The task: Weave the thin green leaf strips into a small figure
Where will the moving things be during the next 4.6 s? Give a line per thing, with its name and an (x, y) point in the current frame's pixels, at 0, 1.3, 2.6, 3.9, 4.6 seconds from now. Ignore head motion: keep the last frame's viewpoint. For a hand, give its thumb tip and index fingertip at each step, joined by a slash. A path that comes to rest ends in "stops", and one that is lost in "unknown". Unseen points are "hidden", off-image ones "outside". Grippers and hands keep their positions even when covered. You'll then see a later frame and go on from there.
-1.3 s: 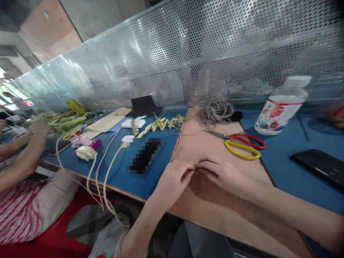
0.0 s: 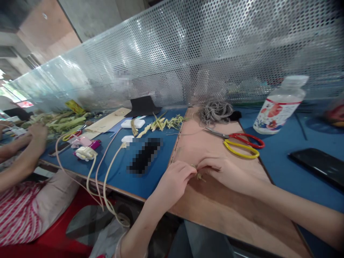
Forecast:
small woven green leaf figure: (198, 173) (197, 172) (196, 171) (195, 175) (191, 177)
left hand: (193, 175)/(198, 177) (189, 173)/(196, 174) (187, 172)/(191, 171) (191, 173)/(190, 168) (189, 171)/(191, 171)
right hand: (202, 168)/(197, 173) (203, 169)/(199, 173) (204, 169)/(199, 173) (201, 175)/(194, 177) (198, 178)/(193, 179)

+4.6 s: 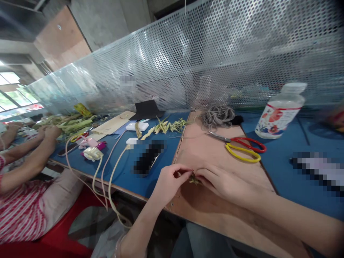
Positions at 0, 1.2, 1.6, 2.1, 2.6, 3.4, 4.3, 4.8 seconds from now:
small woven green leaf figure: (193, 178) (196, 180) (198, 182) (199, 182) (199, 183) (196, 182) stops
left hand: (192, 172)/(194, 172) (194, 178)/(196, 174) (195, 180)/(196, 180) (196, 181)/(197, 181) (196, 183)/(196, 182) (195, 181)/(195, 183) (196, 181)/(196, 179) (196, 180)/(196, 179)

